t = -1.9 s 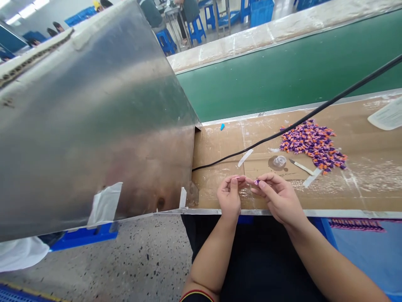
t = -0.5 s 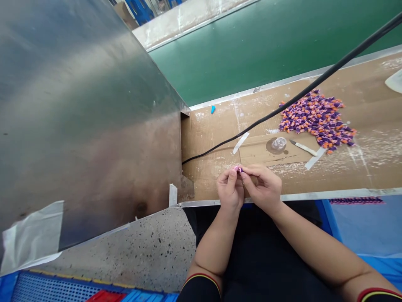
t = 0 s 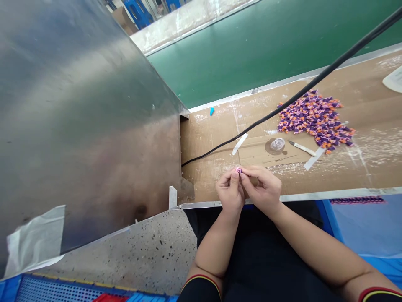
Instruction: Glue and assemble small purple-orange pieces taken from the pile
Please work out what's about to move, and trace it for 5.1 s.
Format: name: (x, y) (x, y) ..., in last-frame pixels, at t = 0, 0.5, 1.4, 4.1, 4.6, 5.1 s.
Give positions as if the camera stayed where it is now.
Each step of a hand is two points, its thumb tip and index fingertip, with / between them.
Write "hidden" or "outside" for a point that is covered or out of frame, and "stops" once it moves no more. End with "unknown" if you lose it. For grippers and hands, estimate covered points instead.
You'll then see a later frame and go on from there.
small purple-orange piece: (239, 170) (245, 170) (245, 171) outside stops
small pink piece: (237, 169) (244, 169) (243, 171) outside stops
small purple-orange piece: hidden hidden hidden hidden (341, 142) (324, 143)
left hand: (235, 173)/(239, 170) (238, 178)/(245, 170) (237, 181)/(243, 171) unknown
right hand: (243, 173)/(239, 173) (251, 172)/(247, 173) (251, 173)/(249, 174) outside (346, 146)/(345, 150) (326, 144)/(330, 146)

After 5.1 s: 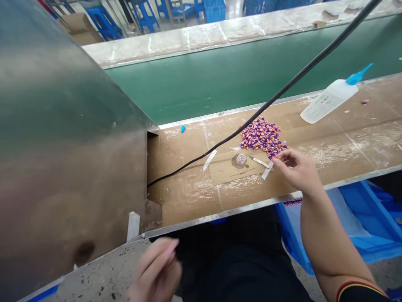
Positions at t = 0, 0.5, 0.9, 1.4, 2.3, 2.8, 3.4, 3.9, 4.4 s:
small purple-orange piece: (273, 159) (245, 153) (240, 155) (244, 156) (233, 180) (227, 187) (218, 188) (219, 186) (223, 187)
small pink piece: (171, 255) (221, 186) (221, 187) (221, 187) (217, 185) (217, 186) (215, 187) (217, 186) (221, 186)
left hand: (174, 248)/(170, 249) (222, 189)/(223, 180) (221, 190)/(221, 181) (220, 190)/(221, 182) (216, 187)/(218, 183) (214, 188)/(216, 185) (212, 188)/(215, 186) (217, 189)/(218, 186) (219, 195)/(222, 186)
right hand: (274, 160)/(276, 161) (248, 156)/(246, 158) (244, 157)/(241, 159) (247, 156)/(244, 159) (235, 181)/(235, 181) (227, 189)/(227, 189) (221, 189)/(216, 189) (222, 189)/(219, 189) (225, 189)/(222, 188)

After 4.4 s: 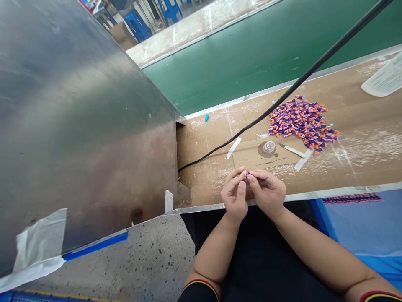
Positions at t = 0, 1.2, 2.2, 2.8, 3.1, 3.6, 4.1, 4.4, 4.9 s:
small purple-orange piece: (247, 174) (250, 174) (246, 180) (244, 180) (245, 182) (244, 183) (245, 183) (246, 182) (246, 179)
small pink piece: (244, 173) (247, 173) (245, 178) (242, 180) (243, 181) (242, 182) (243, 182) stops
left hand: (242, 182)/(246, 173) (243, 190)/(247, 176) (244, 183)/(246, 178) (243, 182)/(244, 179) (242, 183)/(244, 181) (240, 184)/(242, 183) (241, 185)/(243, 181) (242, 186)/(244, 180) (235, 184)/(239, 179)
right hand: (249, 176)/(246, 175) (251, 177)/(249, 176) (251, 183)/(247, 180) (249, 183)/(244, 183) (249, 185)/(244, 185) (249, 186)/(243, 186) (249, 185)/(245, 185) stops

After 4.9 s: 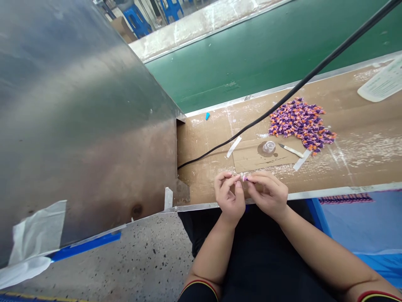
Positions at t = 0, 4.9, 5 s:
left hand: (236, 182)/(239, 177) (227, 184)/(228, 178) (232, 180)/(233, 174)

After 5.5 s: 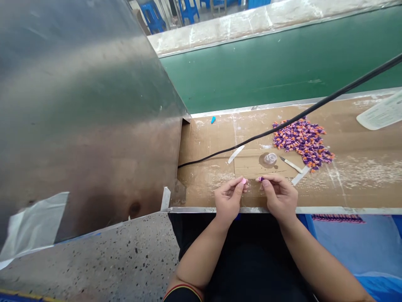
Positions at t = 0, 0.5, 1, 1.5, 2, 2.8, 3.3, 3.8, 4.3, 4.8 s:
small purple-orange piece: (261, 179) (257, 186) (253, 188) (253, 187) (248, 182) (242, 183) (244, 182) (246, 183) (249, 182) (250, 183)
left hand: (244, 181)/(243, 177) (250, 182)/(249, 181) (244, 179)/(243, 180) (248, 182)/(247, 181) (239, 181)/(239, 181) (239, 183)/(239, 183) (241, 183)/(241, 183) (241, 186)/(244, 184) (239, 194)/(247, 183) (239, 193)/(248, 182)
right hand: (262, 181)/(259, 181) (260, 187)/(257, 188) (258, 188)/(255, 189) (257, 189)/(254, 190) (250, 185)/(247, 183) (246, 186)/(243, 185) (246, 185)/(244, 185) (247, 186)/(246, 185) (250, 185)/(248, 185) (251, 185)/(249, 185)

